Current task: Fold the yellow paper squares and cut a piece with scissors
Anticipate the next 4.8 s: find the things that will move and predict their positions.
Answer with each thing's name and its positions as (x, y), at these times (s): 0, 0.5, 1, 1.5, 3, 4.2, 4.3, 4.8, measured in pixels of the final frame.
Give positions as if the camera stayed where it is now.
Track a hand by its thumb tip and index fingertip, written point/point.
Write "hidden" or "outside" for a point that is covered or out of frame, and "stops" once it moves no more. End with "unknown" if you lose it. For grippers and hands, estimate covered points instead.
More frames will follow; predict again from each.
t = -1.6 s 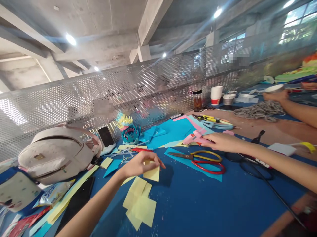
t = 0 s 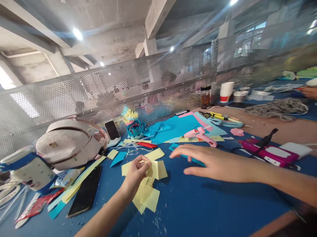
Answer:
creased yellow paper strip: (155, 170) (146, 171) (147, 178) (147, 178) (143, 161) (140, 164) (140, 163) (141, 159)
left hand: (153, 160)/(150, 164) (141, 164)/(138, 160) (144, 166)/(144, 165) (144, 167)/(144, 168) (134, 161)/(132, 169) (134, 166)/(134, 157) (134, 166)/(135, 157) (134, 167)/(131, 165)
right hand: (187, 170)/(174, 160) (144, 160)/(145, 162) (145, 165)/(145, 166) (146, 166)/(145, 168) (149, 151)/(151, 154) (150, 156)/(146, 158) stops

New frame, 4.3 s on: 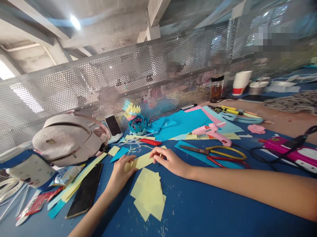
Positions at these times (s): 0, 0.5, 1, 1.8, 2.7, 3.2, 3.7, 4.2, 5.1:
left hand: (137, 166)/(137, 156) (137, 167)/(134, 165) (134, 166)/(135, 162) (132, 161)/(134, 160) (129, 161)/(130, 156) (145, 164)/(147, 157) (145, 163)/(146, 155) (143, 164)/(140, 168) (143, 166)/(147, 165)
right hand: (155, 156)/(151, 158) (156, 154)/(152, 158) (156, 150)/(154, 153) (159, 147)/(154, 145) (158, 149)/(156, 145) (155, 164)/(158, 163) (156, 159)/(151, 147) (151, 164)/(149, 161) (151, 164)/(151, 154)

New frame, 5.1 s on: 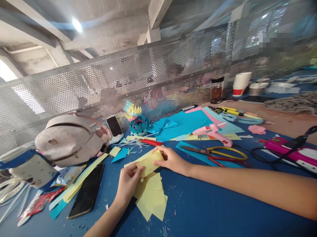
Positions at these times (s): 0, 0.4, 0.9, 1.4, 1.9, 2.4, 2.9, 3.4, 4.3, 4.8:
left hand: (145, 166)/(148, 165) (146, 166)/(149, 163) (144, 166)/(147, 168) (142, 165)/(143, 167) (145, 168)/(146, 169) (141, 164)/(143, 166) (139, 163)/(141, 166) (139, 163)/(141, 164) (143, 166)/(145, 167) (142, 164)/(141, 161)
right hand: (153, 164)/(153, 154) (153, 164)/(152, 155) (154, 158)/(156, 158) (155, 154)/(157, 155) (156, 152)/(158, 154) (155, 155)/(158, 157) (155, 155)/(158, 154) (155, 156)/(155, 150) (157, 153)/(156, 148) (159, 148)/(153, 148)

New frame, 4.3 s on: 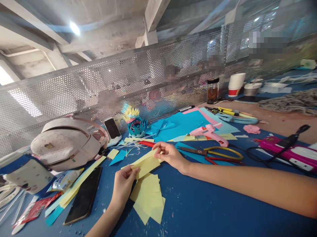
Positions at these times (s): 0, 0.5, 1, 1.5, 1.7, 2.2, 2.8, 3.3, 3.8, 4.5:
left hand: (140, 168)/(142, 169) (139, 166)/(139, 163) (138, 166)/(138, 159) (134, 164)/(134, 157) (135, 165)/(135, 157) (136, 165)/(137, 156) (140, 167)/(136, 153) (142, 167)/(138, 152) (140, 167)/(138, 152) (139, 167)/(137, 153)
right hand: (153, 154)/(153, 149) (156, 150)/(149, 150) (152, 175)/(150, 170) (159, 156)/(150, 158) (158, 153)/(156, 159) (152, 158)/(151, 166) (152, 163)/(147, 153) (151, 162)/(150, 158) (151, 161)/(152, 159) (153, 153)/(154, 155)

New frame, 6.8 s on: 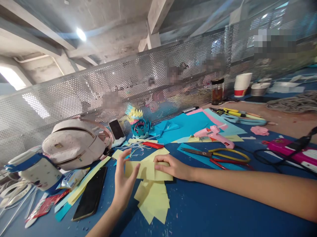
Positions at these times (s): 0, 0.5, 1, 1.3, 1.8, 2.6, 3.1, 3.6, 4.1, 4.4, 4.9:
creased yellow paper strip: (148, 170) (154, 179) (155, 180) (154, 180) (154, 179) (154, 179) (150, 164) (148, 174) (148, 174) (151, 178) (150, 173)
left hand: (138, 161)/(133, 151) (153, 172)/(152, 173) (152, 172)/(153, 173) (152, 172)/(153, 173) (150, 171)/(148, 177) (148, 172)/(141, 181) (139, 165)/(140, 169) (148, 168)/(147, 164) (146, 164)/(146, 157) (153, 172)/(146, 155) (147, 167)/(140, 155)
right hand: (155, 166)/(156, 170) (154, 172)/(156, 178) (154, 174)/(156, 179) (154, 173)/(156, 178) (154, 169)/(154, 174) (154, 170)/(155, 174) (159, 152)/(155, 147) (153, 176)/(154, 171) (155, 172)/(154, 172) (153, 175)/(154, 171) (154, 173)/(153, 168)

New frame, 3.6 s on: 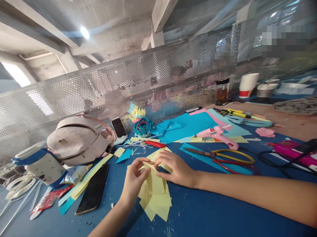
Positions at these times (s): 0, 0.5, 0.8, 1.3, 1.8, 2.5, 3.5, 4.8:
creased yellow paper strip: (151, 172) (152, 172) (155, 176) (153, 171) (155, 171) (156, 170) (156, 171) (159, 174)
left hand: (151, 166)/(150, 162) (149, 162)/(148, 155) (157, 170)/(149, 153) (150, 165)/(143, 154) (152, 167)/(149, 169) (154, 168)/(151, 171) (154, 170)/(152, 172) (158, 173)/(154, 174)
right hand: (156, 174)/(157, 169) (159, 170)/(157, 171) (157, 173)/(157, 169) (157, 172)/(156, 166) (157, 169)/(156, 163) (156, 167)/(162, 166) (156, 165)/(163, 166) (158, 162)/(172, 179)

